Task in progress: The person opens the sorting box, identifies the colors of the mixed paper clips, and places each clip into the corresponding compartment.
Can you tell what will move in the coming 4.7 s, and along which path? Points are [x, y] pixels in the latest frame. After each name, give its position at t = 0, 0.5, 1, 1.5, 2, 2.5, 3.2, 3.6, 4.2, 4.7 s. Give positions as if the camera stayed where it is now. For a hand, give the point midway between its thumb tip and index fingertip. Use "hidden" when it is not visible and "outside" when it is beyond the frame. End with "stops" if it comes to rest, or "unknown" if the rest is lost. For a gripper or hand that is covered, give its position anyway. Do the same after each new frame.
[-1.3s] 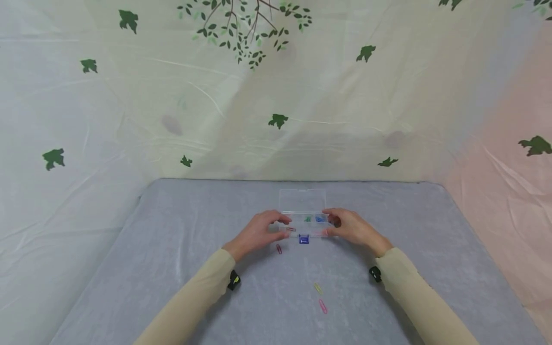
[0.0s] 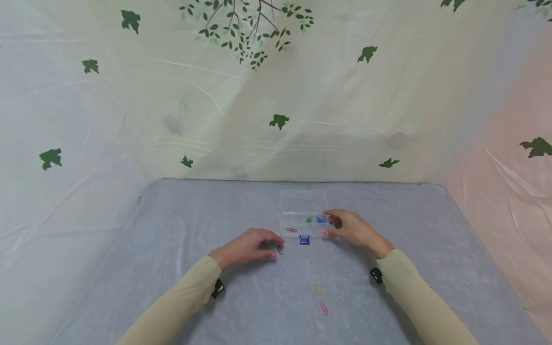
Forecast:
red paper clip: [280, 250] [279, 251] [279, 252] [278, 254] [279, 252] [281, 244] [289, 229] stops
left hand: [281, 251] [281, 252] [281, 254] [279, 256] [280, 253] [282, 244] [290, 228] [294, 225] [294, 229] [290, 223]

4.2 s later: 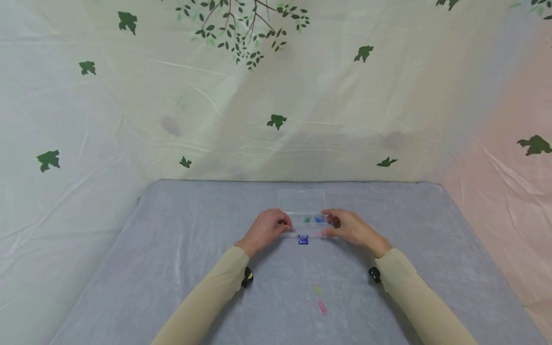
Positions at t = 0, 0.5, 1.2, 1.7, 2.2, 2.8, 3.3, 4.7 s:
left hand: [292, 229] [288, 223] [283, 222] stops
right hand: [323, 222] [323, 222] [323, 222] [330, 220] [327, 242] [318, 271] [314, 284] [317, 290]

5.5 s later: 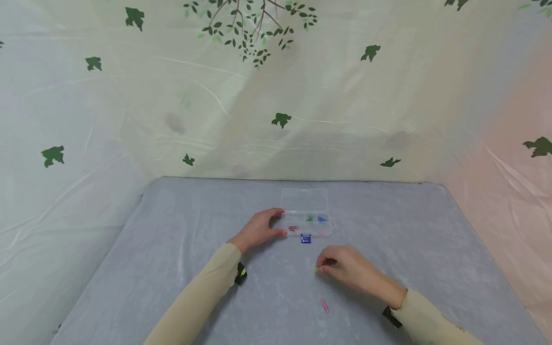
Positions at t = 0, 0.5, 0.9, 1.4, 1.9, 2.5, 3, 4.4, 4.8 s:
yellow paper clip: [317, 269] [314, 236] [309, 221] [302, 215] stops
right hand: [319, 269] [316, 238] [311, 225] [307, 216] [304, 215] [304, 216] [311, 223] [321, 281] [320, 301]

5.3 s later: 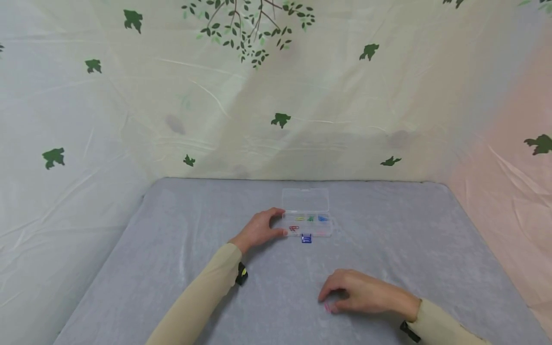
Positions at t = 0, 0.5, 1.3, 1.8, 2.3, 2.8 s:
pink paper clip: [326, 307] [328, 307] [329, 307] [330, 285] [328, 258] hidden
right hand: [325, 306] [326, 308] [330, 307] [333, 281] [330, 259] unknown

